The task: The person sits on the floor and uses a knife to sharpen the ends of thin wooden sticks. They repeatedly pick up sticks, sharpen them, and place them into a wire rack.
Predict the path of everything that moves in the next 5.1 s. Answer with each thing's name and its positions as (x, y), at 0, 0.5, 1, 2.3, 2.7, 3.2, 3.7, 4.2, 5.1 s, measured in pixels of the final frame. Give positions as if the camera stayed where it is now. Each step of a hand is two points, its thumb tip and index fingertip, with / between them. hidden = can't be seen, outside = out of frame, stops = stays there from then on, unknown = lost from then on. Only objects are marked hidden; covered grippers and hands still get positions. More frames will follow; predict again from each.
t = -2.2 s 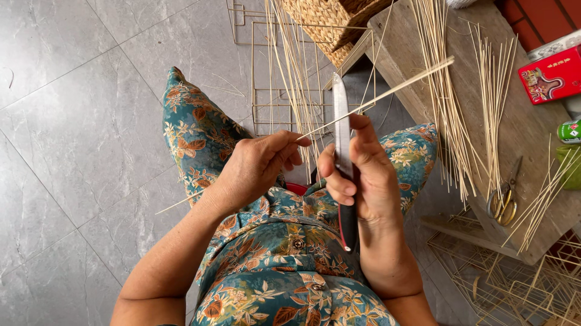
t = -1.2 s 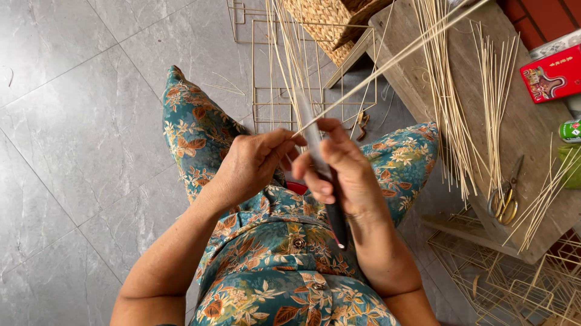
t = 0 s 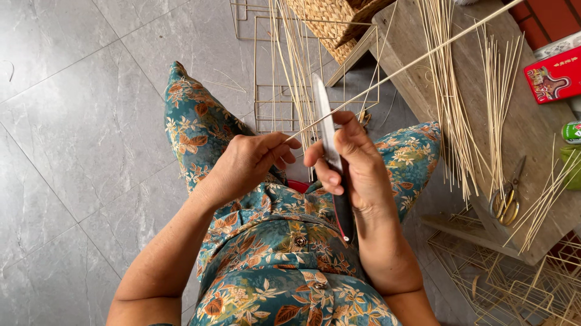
knife with black and red handle: (334, 163) (322, 167) (317, 167) (313, 163) (309, 174) (311, 180) (323, 176) (324, 175) (328, 172)
thin wooden stick: (381, 82) (344, 79) (337, 73) (315, 80) (289, 67) (262, 56) hidden hidden hidden
left hand: (286, 149)/(297, 142) (292, 141)/(298, 136) (296, 144)/(300, 133) (286, 132)/(282, 116) (294, 104)/(297, 100) (272, 66)/(278, 70) (282, 88)/(285, 93) (286, 99)/(284, 90) (289, 103)/(287, 89)
right hand: (343, 131)/(327, 118) (329, 134)/(313, 120) (324, 134)/(310, 123) (312, 136)/(300, 127) (301, 141)/(291, 133) (305, 157)/(295, 151) (319, 150)/(308, 145) (322, 149)/(311, 143) (328, 146)/(309, 140)

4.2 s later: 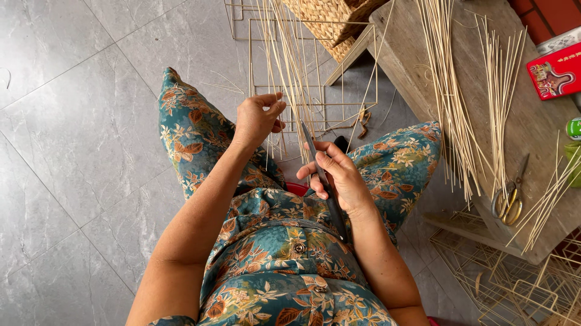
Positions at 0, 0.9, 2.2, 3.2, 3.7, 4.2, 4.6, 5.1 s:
knife with black and red handle: (323, 179) (327, 175) (518, 181) (402, 299) (444, 215) (378, 170) (358, 187) (334, 204)
thin wooden stick: hidden (269, 71) (277, 77) (84, 75) (206, 114) (226, 156) (216, 192) (216, 194)
left hand: (283, 102)/(281, 93) (286, 107)/(284, 92) (235, 161)/(242, 159) (134, 99)/(136, 98) (267, 136)/(278, 135) (292, 180)/(292, 166) (306, 174)/(319, 157) (308, 178)/(320, 157)
right hand: (321, 152)/(310, 147) (326, 150)/(307, 143) (517, 159)/(516, 170) (435, 258)/(433, 265) (426, 198)/(429, 185) (339, 163)/(339, 157) (384, 178)/(334, 142) (354, 193)/(331, 152)

